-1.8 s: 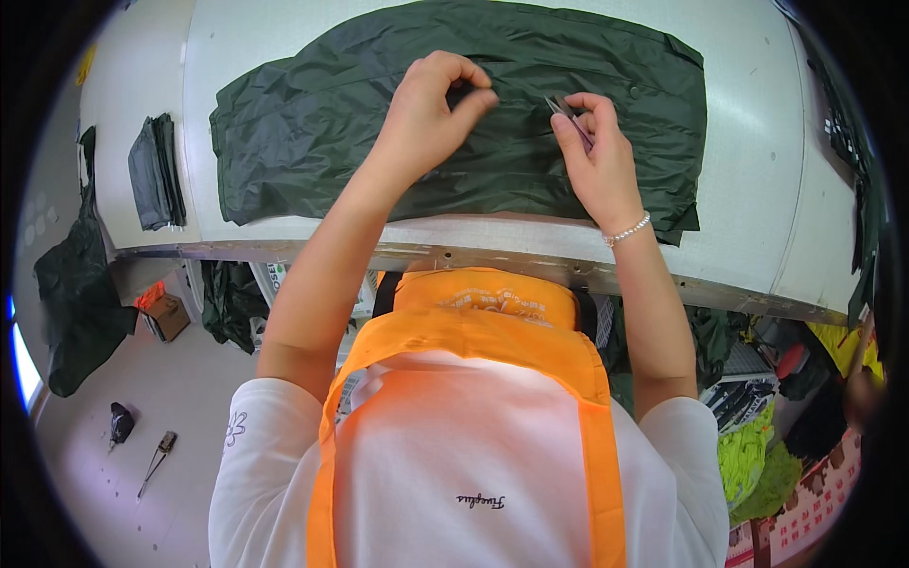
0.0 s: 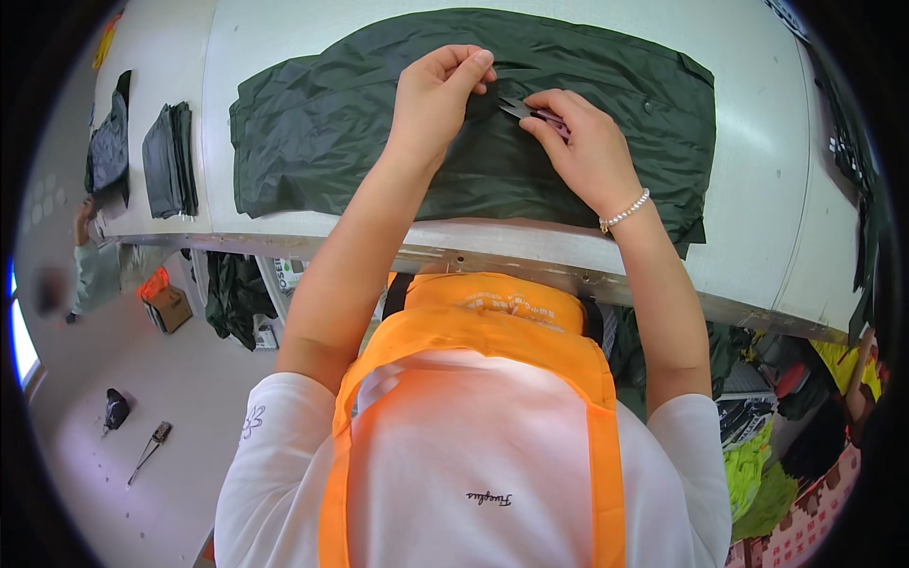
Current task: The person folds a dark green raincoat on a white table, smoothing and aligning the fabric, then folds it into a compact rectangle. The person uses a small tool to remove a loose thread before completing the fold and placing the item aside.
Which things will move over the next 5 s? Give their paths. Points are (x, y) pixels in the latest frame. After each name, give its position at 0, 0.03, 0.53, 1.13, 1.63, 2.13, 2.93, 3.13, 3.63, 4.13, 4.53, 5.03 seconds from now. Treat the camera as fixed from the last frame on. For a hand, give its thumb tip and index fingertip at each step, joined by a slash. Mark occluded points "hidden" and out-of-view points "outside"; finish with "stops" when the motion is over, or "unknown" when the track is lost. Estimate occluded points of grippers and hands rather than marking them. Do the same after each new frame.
dark green raincoat garment: (476, 128) (475, 128) (476, 126) (469, 120) (478, 126) (487, 123) (481, 125) (482, 124) (483, 123) (491, 121) (501, 119) (503, 120)
pink thread snips: (537, 116) (536, 116) (539, 112) (590, 80) (551, 83) (561, 86) (543, 121) (539, 115) (663, 82) (600, 106) stops
left hand: (485, 55)/(491, 62) (483, 54)/(491, 61) (487, 46)/(496, 55) (376, 298)/(356, 298) (495, 109)/(491, 101) (476, 92)/(474, 87) (481, 87)/(472, 79) (489, 85)/(479, 77) (380, 272)/(351, 275) (529, 108)/(528, 100) (515, 108)/(516, 101) (523, 114)/(523, 101)
right hand: (527, 123)/(534, 109) (526, 123)/(533, 109) (532, 119)/(536, 106) (580, 86)/(587, 75) (549, 90)/(555, 84) (549, 90)/(556, 86) (526, 119)/(535, 111) (516, 115)/(528, 109) (651, 84)/(650, 81) (574, 103)/(586, 98) stops

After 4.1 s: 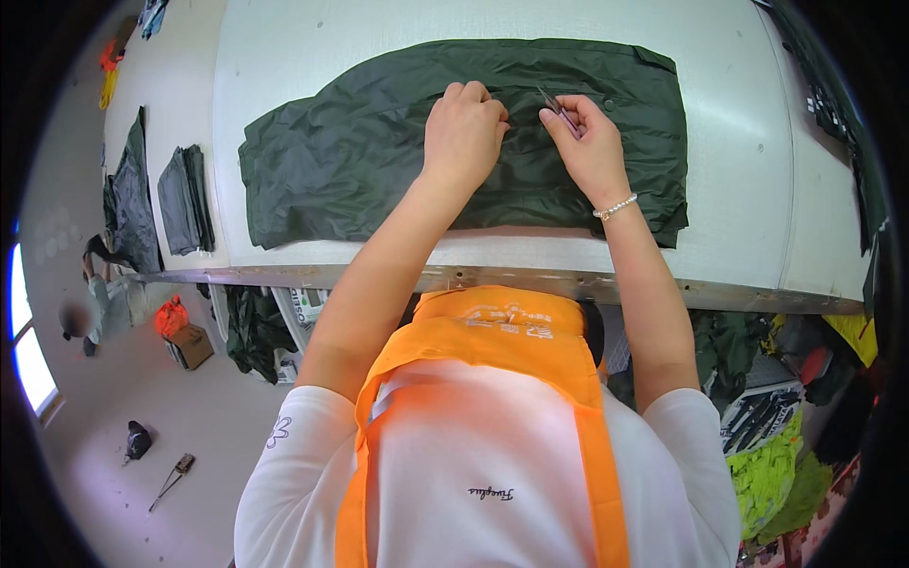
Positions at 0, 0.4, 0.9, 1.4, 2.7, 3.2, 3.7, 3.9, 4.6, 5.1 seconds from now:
dark green raincoat garment: (472, 142) (481, 139) (483, 140) (481, 139) (414, 139) (393, 149) (398, 155) (399, 154) (426, 149) (413, 146)
pink thread snips: (558, 111) (563, 112) (560, 113) (563, 116) (741, 185) (741, 185) (741, 185) (741, 185) (743, 160) (550, 107)
left hand: (502, 125)/(501, 118) (490, 127)/(490, 121) (497, 131)/(495, 120) (487, 116)/(479, 111) (300, 176)/(298, 182) (423, 153)/(412, 116) (430, 151)/(414, 113) (428, 151)/(413, 113) (435, 153)/(431, 148) (405, 144)/(354, 115)
right hand: (541, 114)/(553, 108) (544, 113)/(554, 110) (540, 114)/(551, 110) (542, 116)/(552, 111) (566, 156)/(580, 111) (451, 149)/(453, 146) (469, 120)/(477, 121) (523, 100)/(524, 99) (744, 169)/(754, 166) (583, 110)/(578, 83)

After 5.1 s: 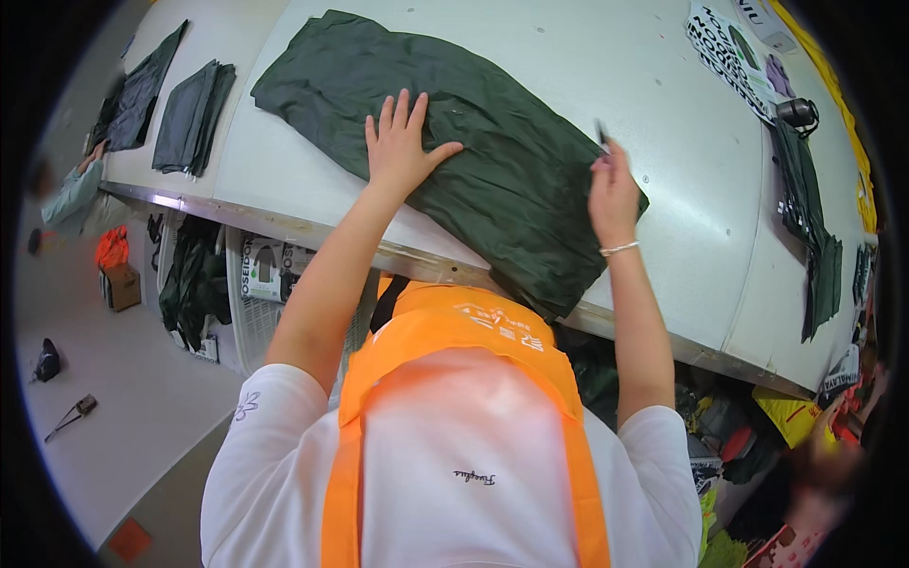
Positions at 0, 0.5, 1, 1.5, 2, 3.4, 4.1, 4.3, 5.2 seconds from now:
dark green raincoat garment: (454, 142) (445, 140) (421, 122) (391, 99) (337, 89) (511, 167) (489, 138) (508, 162) (526, 177)
pink thread snips: (604, 142) (694, 211) (696, 217) (697, 223) stops
left hand: (447, 138)/(417, 94) (329, 153)/(335, 155) (318, 110)/(307, 122) (314, 125)/(320, 112) (225, 136)/(287, 105) (435, 96)/(411, 53) (407, 86)/(425, 92) (418, 105)/(405, 110) (386, 155)/(387, 140)
right hand: (606, 160)/(608, 140) (693, 209)/(706, 204) (419, 37)/(436, 37) (386, 38)/(402, 34) (402, 1)/outside (655, 213)/(688, 214) (555, 99)/(591, 74) (600, 167)/(631, 145) (636, 285)/(658, 291)

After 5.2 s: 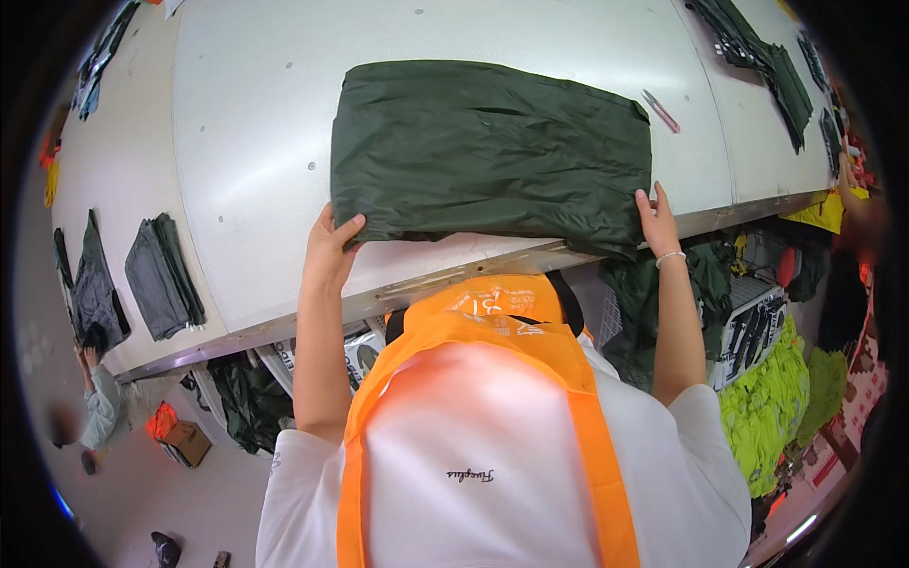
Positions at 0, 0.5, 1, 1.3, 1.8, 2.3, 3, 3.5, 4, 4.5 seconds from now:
dark green raincoat garment: (491, 153) (493, 153) (478, 159) (470, 164) (478, 162) (467, 155) (462, 158) (432, 179) (444, 174) (434, 199)
left hand: (363, 211)/(352, 194) (383, 145)/(326, 134) (380, 145)/(376, 145) (406, 238)/(382, 231) (435, 198)/(398, 162) (409, 173)/(392, 132) (514, 162)/(479, 122) (417, 170)/(452, 148) (406, 175)/(434, 159) (396, 195)/(364, 164)
right hand: (635, 192)/(655, 184) (624, 191)/(652, 171) (398, 80)/(404, 68) (405, 97)/(423, 101) (381, 126)/(366, 98) (606, 144)/(630, 128) (613, 194)/(627, 160) (376, 115)/(390, 104) (518, 149)/(529, 148) (464, 135)/(454, 94)

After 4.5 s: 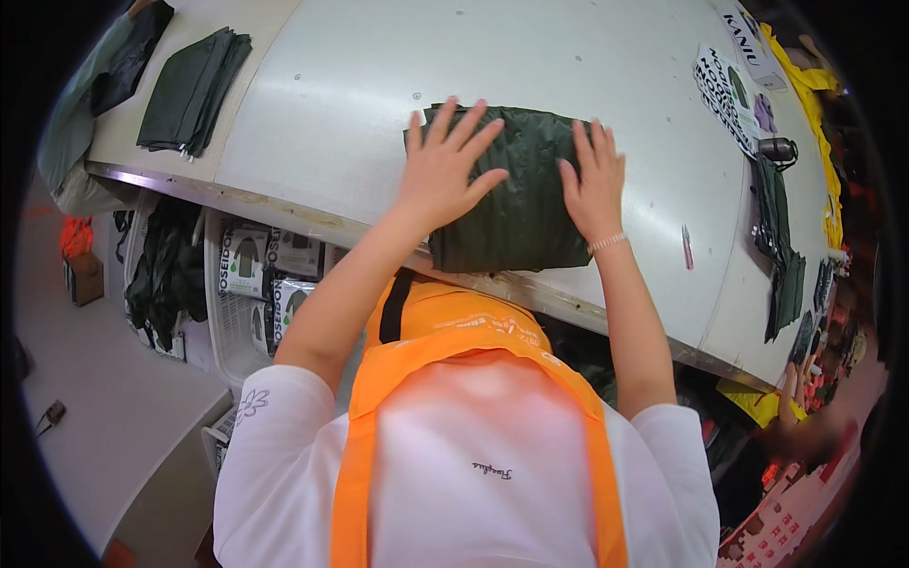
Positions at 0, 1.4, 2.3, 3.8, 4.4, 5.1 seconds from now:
dark green raincoat garment: (508, 192) (501, 195) (479, 213) (356, 130) (499, 180) (374, 208)
dark green storage pouch: (186, 92) (186, 92) (186, 92) (177, 92) (358, 101) (377, 91)
left hand: (489, 165)/(482, 124) (440, 203)/(447, 172) (445, 255)/(400, 241) (216, 100)/(204, 89) (400, 169)/(399, 141) (380, 130)/(379, 129)
right hand: (561, 164)/(577, 131) (549, 205)/(557, 182) (517, 236)/(571, 208) (377, 187)/(382, 133) (488, 212)/(501, 203) (404, 252)/(405, 210)

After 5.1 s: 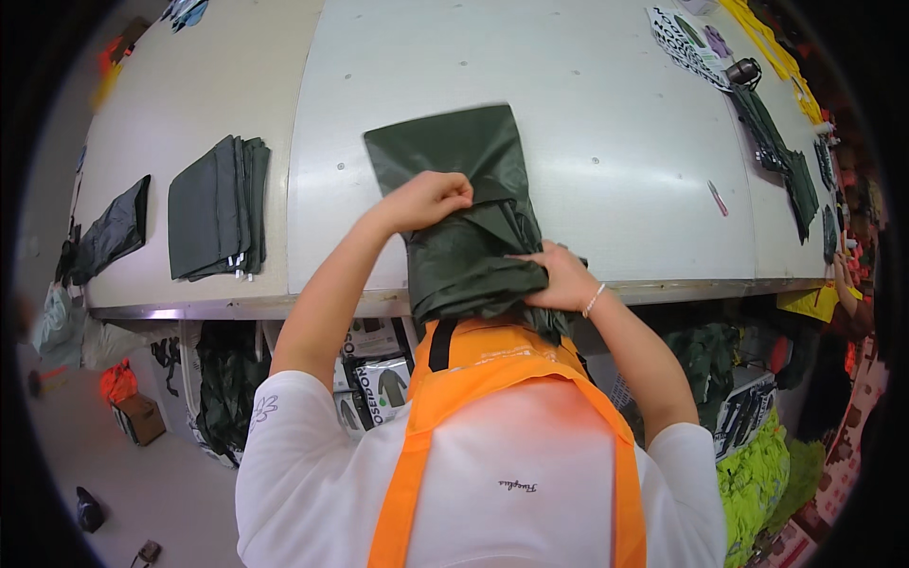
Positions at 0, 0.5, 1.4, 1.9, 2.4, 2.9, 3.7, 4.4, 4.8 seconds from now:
dark green raincoat garment: (483, 270) (481, 218) (498, 258) (514, 220) (473, 201) (454, 205) (448, 225) (466, 202) (503, 189)
dark green storage pouch: (452, 163) (445, 144) (456, 183) (523, 136) (477, 149) (460, 143) (467, 148) (495, 143) (521, 148)
left hand: (464, 198)/(460, 197) (420, 210)/(417, 216) (536, 221)/(528, 221) (466, 230)/(462, 175) (480, 235)/(482, 226) (480, 233)/(480, 230) (483, 243)/(489, 233) (475, 227)/(484, 224) (491, 226)/(494, 237)
right hand: (526, 299)/(511, 263) (509, 241)/(514, 225) (492, 231)/(498, 222) (531, 178)/(541, 163) (511, 178)/(504, 154) (493, 203)/(484, 173) (443, 191)/(447, 180) (469, 166)/(473, 150) (516, 223)/(509, 227)

